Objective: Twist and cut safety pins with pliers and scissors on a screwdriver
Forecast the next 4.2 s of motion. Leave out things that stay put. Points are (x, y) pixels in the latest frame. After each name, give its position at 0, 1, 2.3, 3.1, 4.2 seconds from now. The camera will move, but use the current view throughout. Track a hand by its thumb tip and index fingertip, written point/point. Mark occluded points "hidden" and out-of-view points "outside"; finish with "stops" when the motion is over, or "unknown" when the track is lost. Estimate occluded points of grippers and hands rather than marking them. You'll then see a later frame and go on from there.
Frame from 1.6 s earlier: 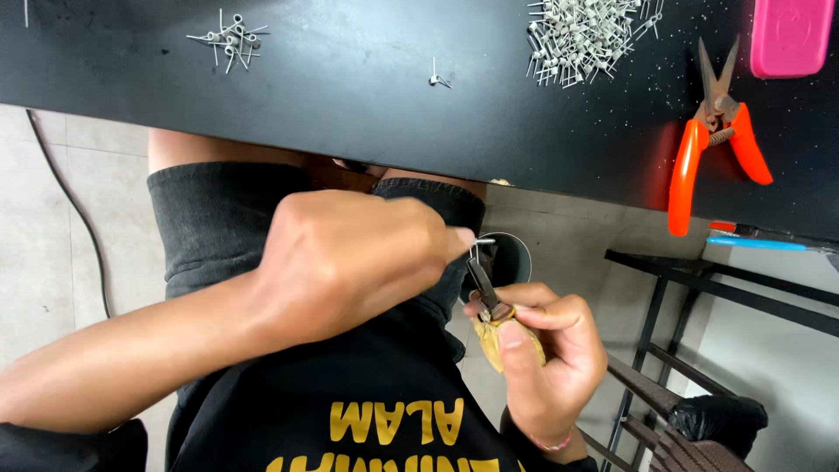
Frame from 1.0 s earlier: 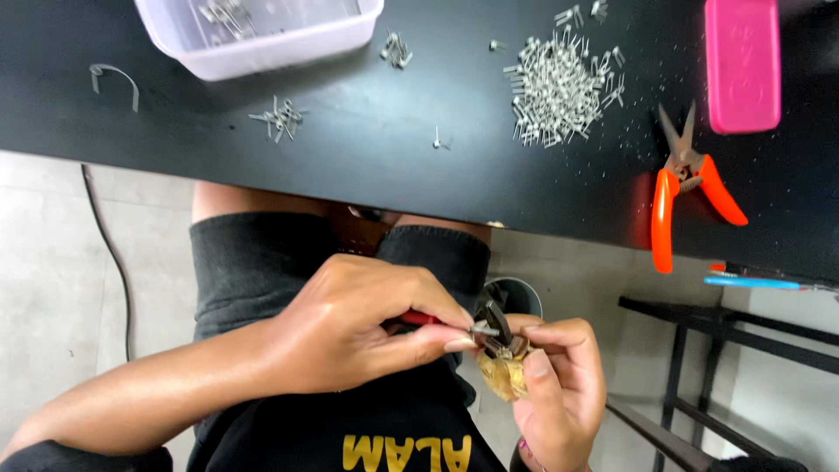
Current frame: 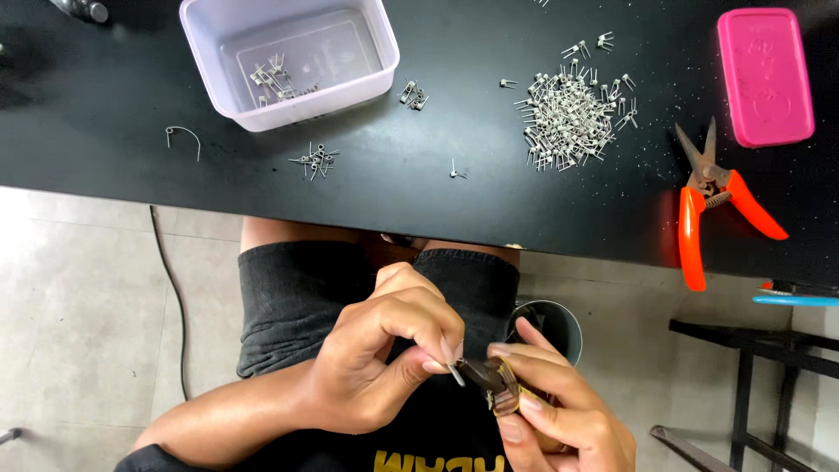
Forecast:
pliers with yellow wrapped handles: (503, 391) (513, 358) (490, 365) (500, 363) outside
red and black screwdriver: (452, 370) hidden (417, 301) (421, 308) (424, 382)
small coiled wire pin: (458, 363) hidden (450, 308) (465, 309) hidden
left hand: (436, 353)/(437, 358) (446, 348)/(469, 319) (460, 301)/(455, 311) (472, 307)/(462, 318) (444, 439)/(460, 405)
right hand: (518, 413)/(524, 402) (522, 377)/(533, 369) (506, 388)/(525, 378) (515, 385)/(537, 379) (467, 468)/outside

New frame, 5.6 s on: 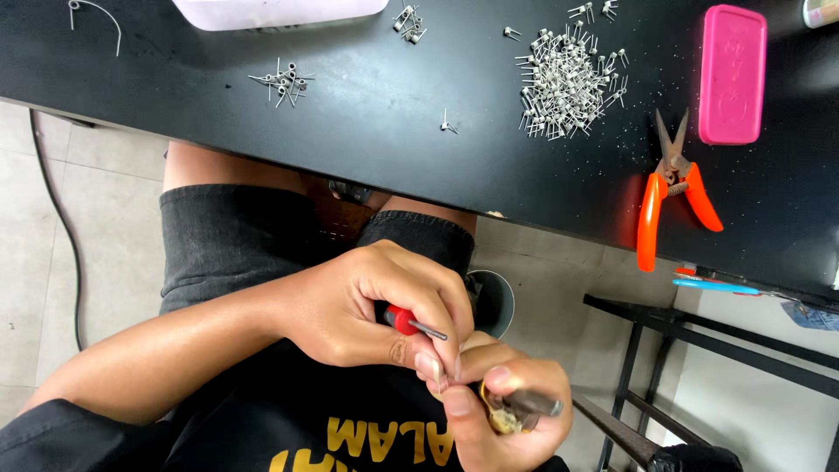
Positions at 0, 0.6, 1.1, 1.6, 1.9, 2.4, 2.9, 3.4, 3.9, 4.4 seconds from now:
pliers with yellow wrapped handles: (509, 409) (506, 374) (497, 317) (402, 303) (407, 326) stops
red and black screwdriver: (401, 320) (401, 311) (418, 274) (413, 152) (350, 225) (345, 210) (392, 258) (397, 275) (392, 310) (388, 293)
small coiled wire pin: (444, 382) hidden hidden (590, 140) stops
small coiled wire pin: (446, 125) (446, 125) (446, 125) (446, 125) (446, 125) hidden hidden hidden (477, 314) (450, 306)
left hand: (442, 368)/(452, 371) (434, 361)/(451, 353) (469, 319)/(483, 310) (478, 159)/(506, 125) (409, 230)/(431, 207) (402, 213)/(415, 177) (442, 279)/(442, 261) (442, 296)/(457, 268) (424, 311)/(435, 310) (445, 304)/(433, 289)
right hand: (455, 394)/(495, 382) (463, 367)/(489, 352) (472, 310)/(491, 288) (397, 313)/(405, 289) (476, 232)/(474, 234) (442, 142)/(440, 155) (465, 278)/(442, 269) (452, 294)/(446, 294) (489, 315)/(475, 309) (474, 310)/(449, 295)

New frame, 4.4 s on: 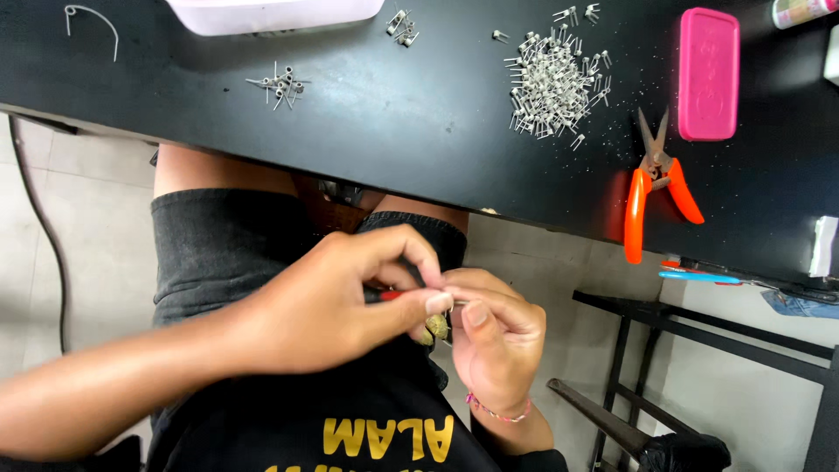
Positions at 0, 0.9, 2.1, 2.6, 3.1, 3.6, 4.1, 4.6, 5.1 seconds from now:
pliers with yellow wrapped handles: (434, 326) (475, 324) (466, 312) (457, 310) (459, 316) (459, 308) (458, 312) (457, 312) (467, 315)
red and black screwdriver: (389, 296) (459, 252) (392, 254) (395, 234) (446, 245) (451, 243) (450, 246) (450, 247) (456, 251)
small coiled wire pin: (448, 307) (456, 259) (452, 250) (435, 233) (441, 252) (445, 252) (447, 255) stops
left hand: (445, 305)/(433, 291) (452, 251)/(456, 259) (441, 245)/(447, 249) (417, 239)/(426, 208) (426, 256)/(440, 253) (428, 252)/(444, 255) (428, 251)/(434, 273) (426, 254)/(443, 258) (434, 252)/(453, 255)
right hand: (472, 310)/(447, 296) (493, 338)/(488, 303) (477, 324)/(489, 325) (470, 324)/(482, 323) (479, 327)/(489, 323) (471, 323)/(484, 319) (485, 324)/(491, 318) (481, 330)/(486, 315) (470, 335)/(501, 324)

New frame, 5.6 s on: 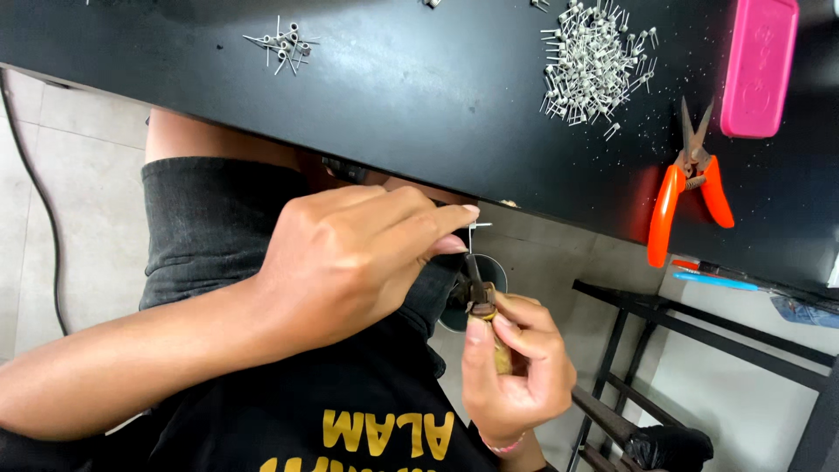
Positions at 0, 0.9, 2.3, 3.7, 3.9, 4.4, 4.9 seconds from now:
red and black screwdriver: (477, 226) (407, 233) (457, 259) (433, 257) (469, 241) (483, 249) (461, 249)
small coiled wire pin: (472, 231) (465, 236) (467, 259) (477, 256) (464, 247) (476, 252) (473, 253)
left hand: (455, 225)/(469, 214) (444, 220)/(456, 218) (443, 251)/(475, 262) (467, 277)/(480, 237) (432, 241)/(463, 236) (466, 270)/(460, 251) (447, 234)/(473, 260)
right hand: (476, 324)/(498, 332) (485, 329)/(505, 335) (491, 326)/(507, 326) stops

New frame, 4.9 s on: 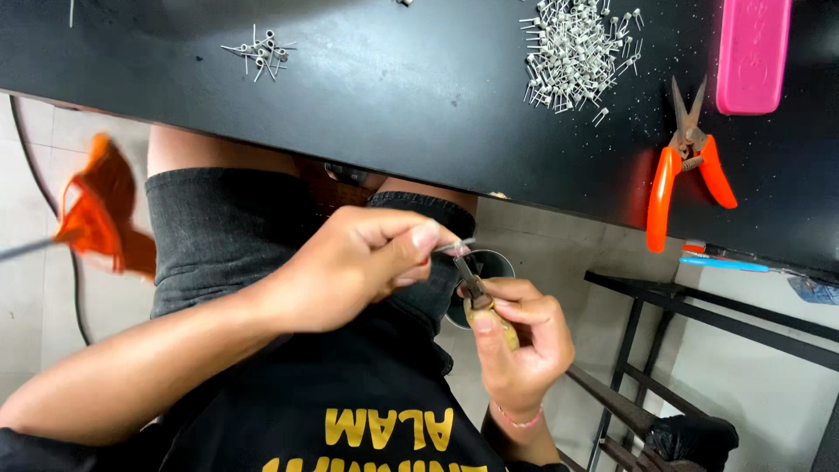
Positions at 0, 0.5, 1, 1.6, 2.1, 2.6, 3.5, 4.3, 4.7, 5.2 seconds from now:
pliers with yellow wrapped handles: (481, 303) (485, 306) (484, 308) (489, 316) (488, 331) (502, 343) (487, 344) (499, 320) (475, 340) (474, 332)
red and black screwdriver: (448, 246) (426, 243) (406, 248) (407, 246) (406, 262) (478, 335) (442, 328) (448, 350) (381, 278) (395, 257)
small coiled wire pin: (461, 249) (467, 248) (464, 248) (469, 252) (470, 269) (466, 339) (440, 312) (438, 312) (437, 312) (452, 289)
left hand: (431, 232)/(462, 257) (458, 262)/(463, 225) (451, 245)/(457, 209) (461, 245)/(457, 247) (454, 267)/(448, 260) (460, 330)/(456, 318) (428, 309)/(433, 313) (434, 328)/(429, 341) (450, 301)/(439, 310) (461, 271)/(457, 275)
right hand: (480, 316)/(500, 316) (486, 318)/(504, 318) (486, 320)/(505, 323) (492, 329)/(509, 329) (503, 347)/(515, 340) (521, 353)/(525, 338) (495, 369)/(508, 358) (510, 335)/(519, 332) (494, 357)/(505, 350) (490, 351)/(501, 342)

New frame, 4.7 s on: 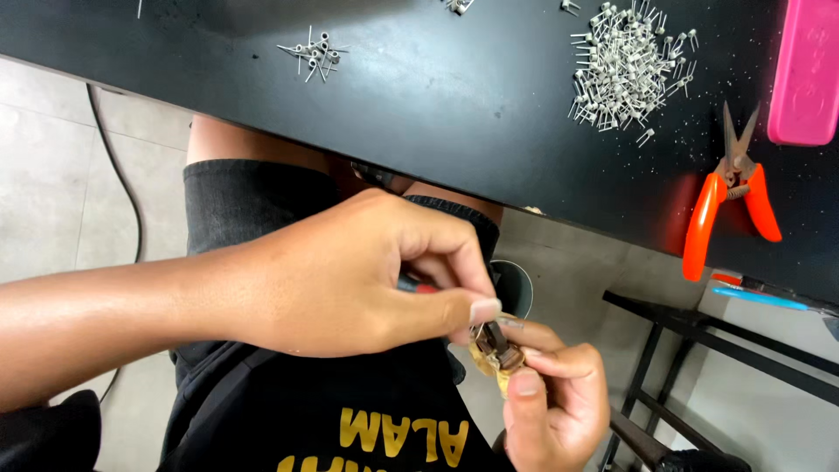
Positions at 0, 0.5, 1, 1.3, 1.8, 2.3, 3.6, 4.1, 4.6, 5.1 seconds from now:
pliers with yellow wrapped handles: (503, 357) (505, 348) (505, 343) (494, 348) (511, 344) (503, 360) (517, 453) (528, 424) (528, 407) (530, 405)
red and black screwdriver: (422, 288) (439, 269) (445, 265) (436, 268) (443, 273) (436, 288) (440, 322) (446, 318) (458, 314) (451, 312)
small coiled wire pin: (477, 328) (491, 305) (503, 287) (503, 284) (511, 287) hidden hidden hidden (490, 372) hidden
left hand: (492, 318)/(479, 326) (507, 290)/(501, 292) (504, 269)/(493, 282) (509, 269)/(496, 288) (508, 279)/(498, 285) (506, 295)/(490, 314) (460, 410)/(486, 363) (478, 377)/(491, 383) (485, 376)/(510, 369) (485, 374)/(491, 373)
right hand: (523, 376)/(533, 370) (522, 370)/(532, 361) (516, 366)/(530, 356) (506, 367)/(523, 361) (523, 366)/(542, 358) (540, 363)/(539, 352) (482, 410)/(552, 458) (493, 418)/(536, 406) (481, 390)/(525, 376) (510, 417)/(532, 378)

